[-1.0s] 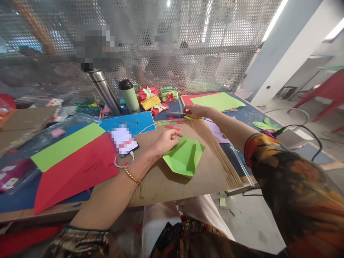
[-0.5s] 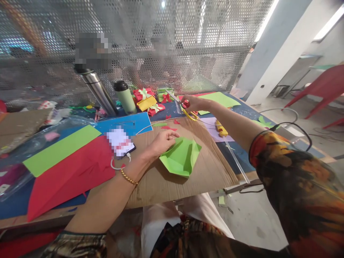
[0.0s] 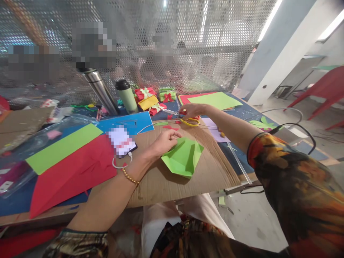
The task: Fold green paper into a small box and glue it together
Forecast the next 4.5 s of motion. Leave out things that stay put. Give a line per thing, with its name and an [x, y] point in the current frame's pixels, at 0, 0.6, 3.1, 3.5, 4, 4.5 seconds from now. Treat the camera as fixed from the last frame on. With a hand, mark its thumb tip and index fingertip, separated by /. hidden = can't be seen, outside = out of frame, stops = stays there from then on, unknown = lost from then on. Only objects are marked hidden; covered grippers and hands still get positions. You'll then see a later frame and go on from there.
folded green paper box: [183, 156] [182, 157] hidden [197, 177] stops
red and yellow handled scissors: [182, 117] [190, 118] [181, 133] stops
smartphone with lit screen: [122, 141] [122, 141] [125, 130] [143, 111] [152, 106] [154, 106]
white charging cable: [153, 124] [153, 124] [131, 155] [148, 145] [155, 132] [167, 126]
right hand: [184, 120]/[179, 114] [191, 115]/[186, 116] [122, 142]/[126, 119] [142, 121]/[147, 102] [150, 115]/[155, 97] unknown

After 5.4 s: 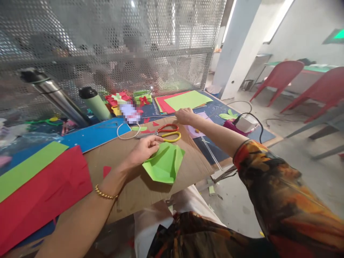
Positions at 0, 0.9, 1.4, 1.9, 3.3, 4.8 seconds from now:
folded green paper box: [164, 163] [165, 166] [165, 167] [165, 166] [156, 146] [155, 131]
white charging cable: [169, 115] [174, 101] [183, 98] [186, 104] stops
left hand: [162, 149]/[163, 143] [162, 151]/[164, 145] [162, 151]/[164, 146] [163, 151]/[165, 144] [151, 130]/[146, 135] [151, 134]/[151, 136]
right hand: [178, 121]/[176, 118] [189, 95]/[190, 96] [193, 99]/[196, 93] [188, 99]/[187, 97] [160, 133]/[161, 136] [162, 129]/[160, 128]

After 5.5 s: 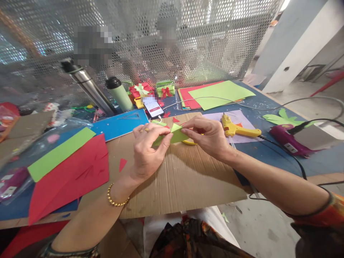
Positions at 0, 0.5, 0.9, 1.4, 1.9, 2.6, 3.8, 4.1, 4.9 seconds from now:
right hand: [180, 130]/[179, 132] [179, 134]/[179, 135] [181, 134]/[177, 128] [179, 137]/[175, 135] [180, 138]/[177, 136] [182, 137]/[172, 127] [181, 138]/[170, 132] [182, 137]/[168, 133] [178, 137]/[171, 135]

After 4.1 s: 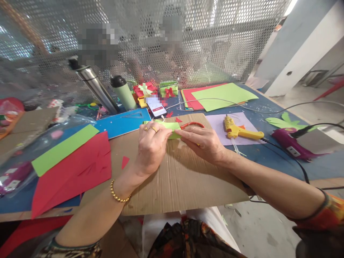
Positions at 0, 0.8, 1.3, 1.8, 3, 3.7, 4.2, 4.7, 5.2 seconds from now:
folded green paper box: [171, 129] [172, 130] [172, 131] [172, 130] [178, 134] [181, 136] [175, 128] [178, 132] [178, 127]
left hand: [171, 130]/[172, 134] [171, 131]/[172, 136] [170, 131]/[173, 138] [175, 132]/[175, 135] [176, 136]/[180, 136] [173, 135]/[179, 137] [166, 133]/[175, 133] [175, 134]/[176, 131] [174, 135]/[179, 137]
right hand: [185, 137]/[172, 133] [182, 137]/[174, 135] [180, 138]/[174, 137] [180, 139]/[176, 138] [183, 143]/[175, 118] [185, 135]/[177, 112] [184, 140]/[185, 130] [184, 136]/[183, 138] [186, 136]/[184, 137]

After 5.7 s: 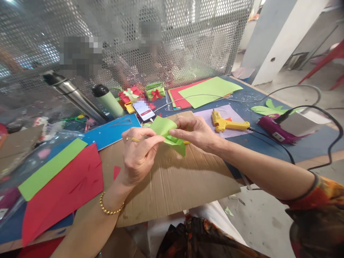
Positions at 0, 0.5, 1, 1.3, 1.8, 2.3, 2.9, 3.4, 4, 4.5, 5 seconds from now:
folded green paper box: [168, 133] [167, 133] [168, 136] [167, 137] [166, 138] [164, 137] [165, 138] [165, 141] [167, 144] [166, 143] [165, 143]
right hand: [167, 133]/[174, 137] [164, 144]/[167, 140] [166, 146]/[165, 142] [165, 141]/[174, 145] [162, 143]/[171, 143] [161, 146]/[171, 145] [164, 147]/[172, 143] [166, 141]/[168, 140] [168, 140]/[163, 137] [168, 139]/[165, 140] [167, 138]/[167, 143]

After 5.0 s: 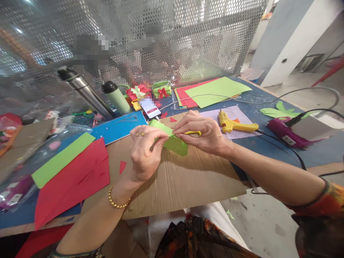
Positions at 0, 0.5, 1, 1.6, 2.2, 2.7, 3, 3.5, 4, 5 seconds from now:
folded green paper box: [172, 140] [171, 138] [170, 136] [160, 131] [164, 158] [175, 159] [176, 163] [178, 166] stops
left hand: [168, 134]/[168, 139] [168, 135]/[168, 138] [171, 137]/[173, 138] [166, 139]/[171, 141] [126, 105]/[141, 115] [165, 150]/[153, 152] [168, 151]/[156, 153] [166, 154]/[166, 151] [167, 154]/[173, 155] [179, 154]/[176, 152]
right hand: [175, 135]/[174, 140] [173, 141]/[171, 137] [175, 137]/[174, 138] [170, 137]/[181, 153] [179, 148]/[194, 151] [179, 147]/[180, 143] [181, 150]/[181, 143] [186, 151]/[182, 148] [186, 153]/[190, 160] [187, 155]/[188, 155]

